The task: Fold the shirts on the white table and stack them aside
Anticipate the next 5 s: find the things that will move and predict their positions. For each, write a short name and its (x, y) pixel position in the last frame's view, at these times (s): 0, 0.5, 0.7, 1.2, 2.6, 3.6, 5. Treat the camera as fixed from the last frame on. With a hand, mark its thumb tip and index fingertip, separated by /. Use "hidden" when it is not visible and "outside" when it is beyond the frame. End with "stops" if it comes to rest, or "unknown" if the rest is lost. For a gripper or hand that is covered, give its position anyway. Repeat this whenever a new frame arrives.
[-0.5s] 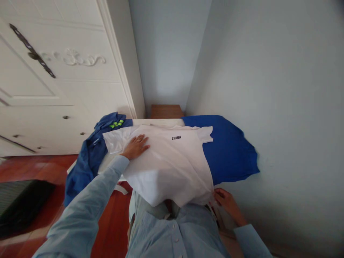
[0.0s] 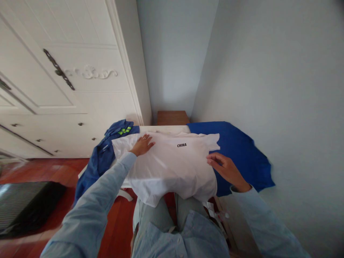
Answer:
left hand: (153, 143)/(152, 138) (146, 137)/(145, 138) (144, 135)/(145, 133) (139, 128)/(139, 130) (176, 143)/(173, 138) unknown
right hand: (207, 160)/(206, 159) (181, 136)/(179, 133) (180, 134)/(179, 133) (178, 124)/(175, 123) (210, 133)/(210, 131) (199, 147)/(196, 145) (193, 128)/(189, 129)

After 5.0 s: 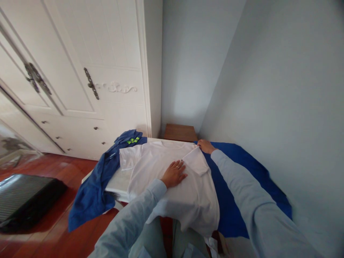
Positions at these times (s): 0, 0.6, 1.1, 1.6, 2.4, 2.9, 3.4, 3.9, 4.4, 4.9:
white T-shirt: (171, 183) (171, 183) (171, 183) (169, 185) (173, 182) (173, 186) (169, 182) (164, 181) (165, 182) (167, 183)
left hand: (186, 175)/(186, 166) (187, 175)/(186, 166) (171, 162)/(172, 158) (126, 156)/(120, 153) (142, 147)/(143, 144) (144, 171)/(144, 163) (140, 172)/(141, 166) (129, 171)/(132, 165) (135, 173)/(140, 170) (136, 171)/(138, 166)
right hand: (200, 147)/(197, 147) (199, 167)/(195, 162) (202, 173)/(197, 169) (150, 168)/(150, 171) (146, 172)/(141, 172) (163, 159)/(159, 160) unknown

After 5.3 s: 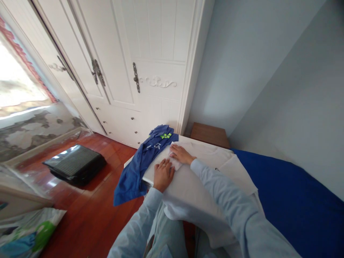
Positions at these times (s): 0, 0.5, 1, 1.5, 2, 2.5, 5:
white T-shirt: (199, 186) (201, 187) (201, 183) (201, 182) (206, 185) stops
left hand: (173, 168)/(173, 165) (172, 167)/(172, 163) (194, 158)/(189, 149) (193, 157)/(192, 149) (163, 190)/(161, 183) (167, 205)/(163, 200) (162, 233)/(158, 226)
right hand: (170, 156)/(168, 149) (184, 150)/(183, 143) (218, 158)/(220, 151) (213, 165)/(213, 157) (245, 213)/(230, 202) (240, 255)/(241, 250) (235, 257)/(243, 244)

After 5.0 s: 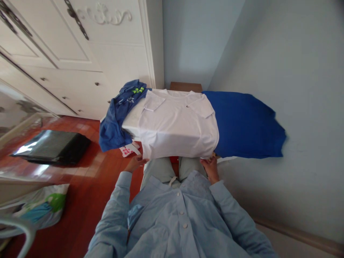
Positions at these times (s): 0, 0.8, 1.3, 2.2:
white T-shirt: (178, 123) (178, 123) (177, 127) (176, 93)
left hand: (149, 161)/(146, 160) (148, 152)/(144, 149) (133, 150)/(137, 146) (142, 72)/(140, 77)
right hand: (200, 159)/(207, 152) (203, 162)/(205, 159) (223, 151)/(220, 148) (213, 69)/(215, 75)

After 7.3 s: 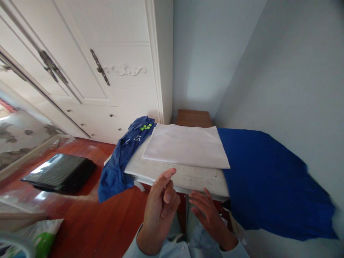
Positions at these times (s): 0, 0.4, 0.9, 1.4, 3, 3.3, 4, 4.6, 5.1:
white T-shirt: (186, 145) (186, 145) (186, 145) (186, 145) (174, 150) (173, 151) (224, 147) (340, 177) (270, 171)
left hand: (170, 175)/(175, 172) (160, 161)/(159, 164) (151, 155)/(144, 150) (155, 151)/(153, 154) (135, 151)/(136, 147) (139, 148)/(138, 145) (178, 140)/(177, 137) (237, 118)/(235, 117) unknown
right hand: (192, 209)/(187, 202) (194, 210)/(189, 202) (199, 202)/(193, 193) (183, 190)/(182, 181) (204, 136)/(204, 136) (198, 135)/(200, 135) (276, 123)/(267, 121) outside outside

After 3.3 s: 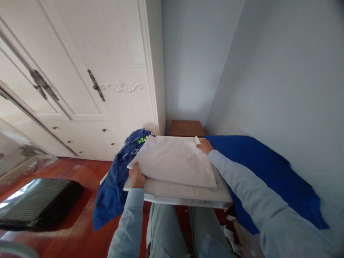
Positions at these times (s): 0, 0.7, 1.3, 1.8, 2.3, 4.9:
white T-shirt: (173, 161) (221, 153) (319, 169) (266, 170) (261, 171) (256, 177)
left hand: (137, 161)/(136, 159) (179, 150)/(176, 147) (228, 126)/(225, 125) unknown
right hand: (194, 144)/(196, 144) (260, 129)/(252, 127) outside (330, 178)/(328, 183) (321, 197)/(314, 198) (249, 138)/(249, 136)

